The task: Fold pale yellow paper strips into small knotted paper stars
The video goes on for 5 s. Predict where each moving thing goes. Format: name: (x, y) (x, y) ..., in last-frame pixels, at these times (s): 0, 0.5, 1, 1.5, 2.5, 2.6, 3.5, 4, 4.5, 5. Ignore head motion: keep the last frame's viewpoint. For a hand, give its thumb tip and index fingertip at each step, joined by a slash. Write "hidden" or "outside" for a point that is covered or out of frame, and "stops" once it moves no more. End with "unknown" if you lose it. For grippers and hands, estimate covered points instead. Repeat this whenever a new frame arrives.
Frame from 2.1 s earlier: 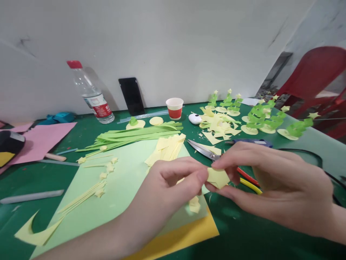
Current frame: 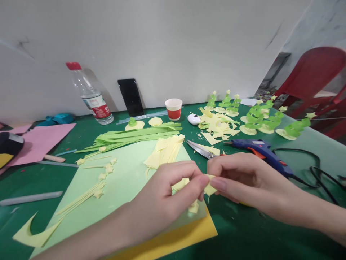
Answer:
pale yellow folded paper star: (210, 186) (194, 205) (179, 221) (178, 216) (178, 214) (180, 214) (183, 218) (181, 214) (181, 216) (183, 218)
left hand: (207, 174)/(195, 205) (195, 194)/(189, 224) (180, 217)/(183, 242) (179, 215)/(170, 233) (170, 209)/(172, 214) (172, 210)/(173, 220) (177, 219)/(180, 234) (176, 213)/(178, 229) (173, 217)/(169, 228) (167, 217)/(170, 232)
right hand: (201, 186)/(226, 205) (190, 203)/(207, 219) (174, 226)/(193, 241) (184, 224)/(167, 216) (178, 216)/(173, 213) (178, 215)/(176, 218) (180, 211)/(184, 235) (181, 224)/(168, 212) (183, 227)/(169, 216) (187, 230)/(173, 218)

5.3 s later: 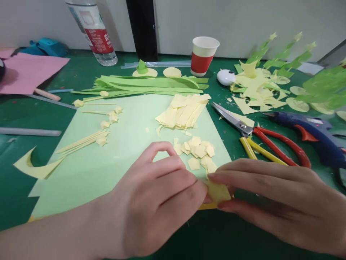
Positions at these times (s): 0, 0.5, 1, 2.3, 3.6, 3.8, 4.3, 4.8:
pale yellow folded paper star: (218, 191) (220, 198) (217, 202) (218, 190) (215, 192) (220, 189) (220, 197) (220, 205)
left hand: (197, 188)/(196, 203) (192, 191)/(202, 203) (199, 203)/(202, 210) (210, 187)/(197, 195) (202, 193)/(195, 206) (206, 196)/(196, 205) (198, 192)/(198, 198) (203, 203)/(206, 207)
right hand: (226, 204)/(204, 188) (233, 209)/(205, 192) (232, 214)/(204, 198) (237, 199)/(207, 184) (226, 204)/(205, 186) (229, 199)/(208, 181) (231, 205)/(204, 188) (230, 213)/(200, 199)

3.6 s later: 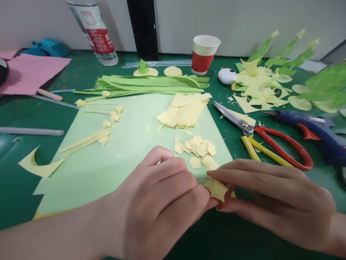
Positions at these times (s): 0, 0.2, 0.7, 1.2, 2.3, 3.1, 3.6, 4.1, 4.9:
pale yellow folded paper star: (217, 190) (222, 187) (221, 195) (221, 202) (221, 191) (219, 201) (213, 186) (215, 203) (221, 213)
left hand: (203, 191)/(197, 204) (207, 193)/(198, 203) (200, 190)/(200, 196) (205, 200)/(207, 204) (211, 184)/(202, 189) (202, 196)/(200, 202) (193, 187)/(193, 194) (221, 209)/(198, 198) (213, 206)/(199, 208)
right hand: (228, 201)/(207, 184) (230, 196)/(210, 179) (232, 203)/(205, 185) (232, 210)/(201, 196) (232, 203)/(205, 185) (228, 203)/(199, 191) (234, 189)/(214, 190) (239, 199)/(213, 201) unknown

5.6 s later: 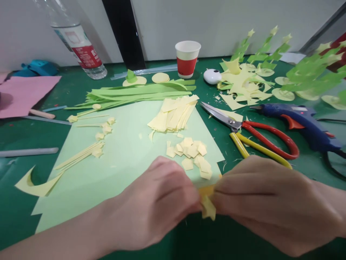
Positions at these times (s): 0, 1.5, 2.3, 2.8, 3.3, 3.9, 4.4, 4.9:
pale yellow folded paper star: (208, 208) (204, 191) (204, 181) (197, 179) (108, 112) (109, 127) stops
pale yellow folded paper pentagon: hidden hidden hidden hidden hidden (198, 155) (202, 165) (200, 197)
left hand: (195, 204)/(193, 214) (194, 190)/(190, 204) (200, 199)/(201, 181) (194, 186)/(203, 183) (112, 108)/(113, 113) (122, 117)/(120, 121) (197, 169)/(199, 184) (198, 192)/(182, 229)
right hand: (222, 206)/(229, 224) (220, 195)/(211, 204) (214, 189)/(221, 204) (210, 182)/(206, 189) (204, 152)/(199, 162) (196, 155)/(189, 146) (202, 166)/(196, 158) (201, 198)/(195, 197)

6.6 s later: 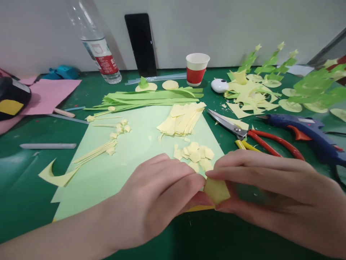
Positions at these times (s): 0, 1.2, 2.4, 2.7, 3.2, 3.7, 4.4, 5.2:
pale yellow folded paper pentagon: (217, 190) (212, 181) (216, 185) (215, 186) (213, 188) (213, 189) (212, 181) (209, 174)
left hand: (202, 186)/(194, 202) (196, 179)/(188, 196) (209, 185)/(199, 196) (204, 184)/(194, 198) (197, 183)/(184, 207) (195, 182)/(180, 210) (203, 181)/(195, 202) (201, 174)/(204, 184)
right hand: (219, 200)/(210, 187) (205, 195)/(198, 190) (217, 194)/(206, 190) (217, 192)/(208, 197) (213, 195)/(210, 204) (212, 194)/(205, 198) (211, 186)/(205, 209) (207, 170)/(203, 184)

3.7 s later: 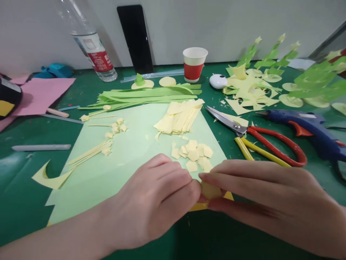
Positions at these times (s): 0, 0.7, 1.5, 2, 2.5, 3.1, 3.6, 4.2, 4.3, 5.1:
pale yellow folded paper pentagon: (211, 190) (210, 182) (206, 175) (207, 179) (213, 183) (215, 178) (212, 188) (212, 193) (213, 195) (209, 187)
left hand: (192, 183)/(176, 213) (200, 183)/(192, 204) (199, 174)/(201, 185) (207, 181)/(203, 194) (206, 179)/(208, 191) (205, 186)/(211, 189) (192, 182)/(192, 197) (185, 181)/(191, 206) (190, 190)/(196, 208) (197, 199)/(193, 206)
right hand: (210, 197)/(202, 200) (208, 189)/(202, 213) (204, 171)/(200, 185) unknown

